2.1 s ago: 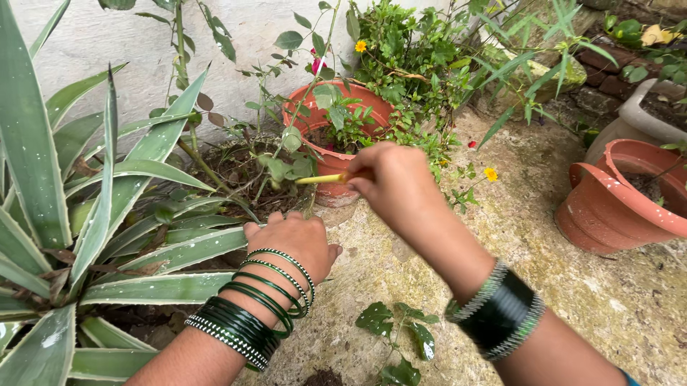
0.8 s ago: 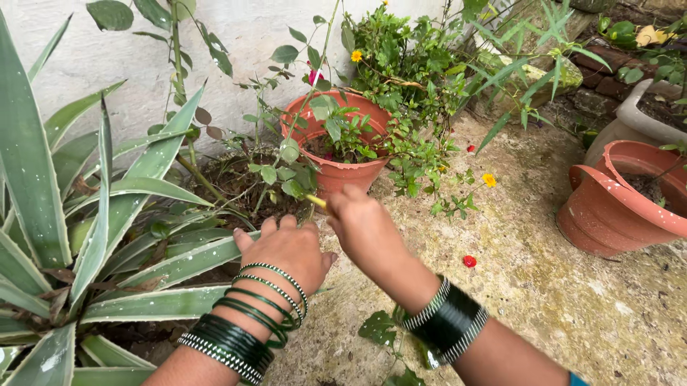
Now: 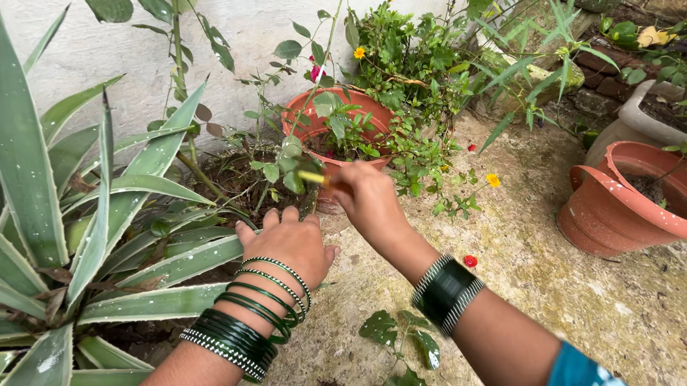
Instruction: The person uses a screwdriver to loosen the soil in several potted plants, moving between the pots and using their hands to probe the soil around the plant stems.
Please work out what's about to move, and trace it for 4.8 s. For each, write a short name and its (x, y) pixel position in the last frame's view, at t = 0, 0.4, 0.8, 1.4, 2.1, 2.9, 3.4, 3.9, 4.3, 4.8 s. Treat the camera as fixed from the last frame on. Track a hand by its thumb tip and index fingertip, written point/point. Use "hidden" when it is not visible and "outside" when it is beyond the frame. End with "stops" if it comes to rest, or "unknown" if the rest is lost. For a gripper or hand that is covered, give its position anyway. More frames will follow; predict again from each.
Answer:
screwdriver with orange handle and yellow shaft: (324, 180) (315, 181) (311, 176) (310, 173) (327, 181) (349, 204) (328, 208) (308, 213) (318, 214) (307, 212)
left hand: (333, 253)/(309, 226) (332, 252)/(307, 224) (333, 253)/(308, 225) (332, 252)/(307, 226) (333, 255)/(309, 220) (331, 258)/(308, 222) (331, 264)/(305, 259) (327, 269)/(303, 265) (326, 271)/(301, 266) (325, 267)/(301, 259)
right hand: (330, 195)/(332, 184) (321, 191)/(318, 178) (317, 186)/(316, 173) (318, 182)/(316, 169) (343, 188)/(337, 175) (366, 213)/(361, 198) (351, 207)/(343, 197) (328, 212)/(318, 204) (338, 215)/(331, 209) (325, 217)/(321, 207)

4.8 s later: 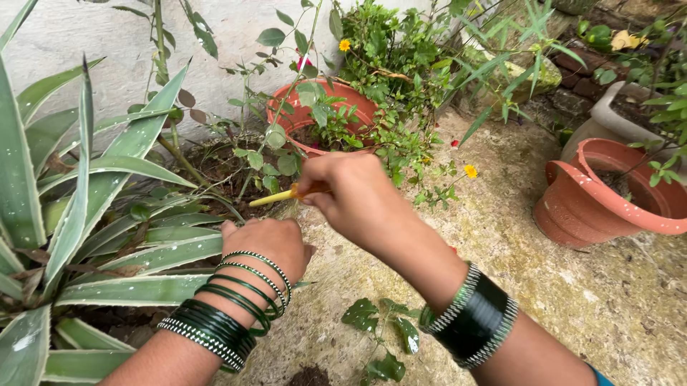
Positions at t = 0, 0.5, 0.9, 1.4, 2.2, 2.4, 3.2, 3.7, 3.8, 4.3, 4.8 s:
screwdriver with orange handle and yellow shaft: (294, 193) (296, 172) (293, 164) (250, 194) (244, 178) (239, 190) (235, 181) (225, 175) (225, 168) (231, 180) (231, 177)
left hand: (312, 249)/(288, 243) (301, 223)/(268, 202) (291, 230)/(255, 217) (291, 239)/(261, 236) (291, 241)/(265, 222) (292, 240)/(262, 220) (290, 242)/(262, 216) (289, 240)/(262, 213) (288, 242)/(261, 215) (284, 242)/(260, 230) (286, 239)/(260, 223)
right hand: (312, 198)/(307, 188) (308, 168)/(317, 152) (310, 159)/(314, 147) (269, 198)/(262, 185) (266, 184)/(255, 177) (258, 195)/(250, 187) (257, 192)/(247, 178) (248, 195)/(239, 182) (243, 196)/(242, 188) (258, 192)/(243, 183) (255, 181)/(234, 170)

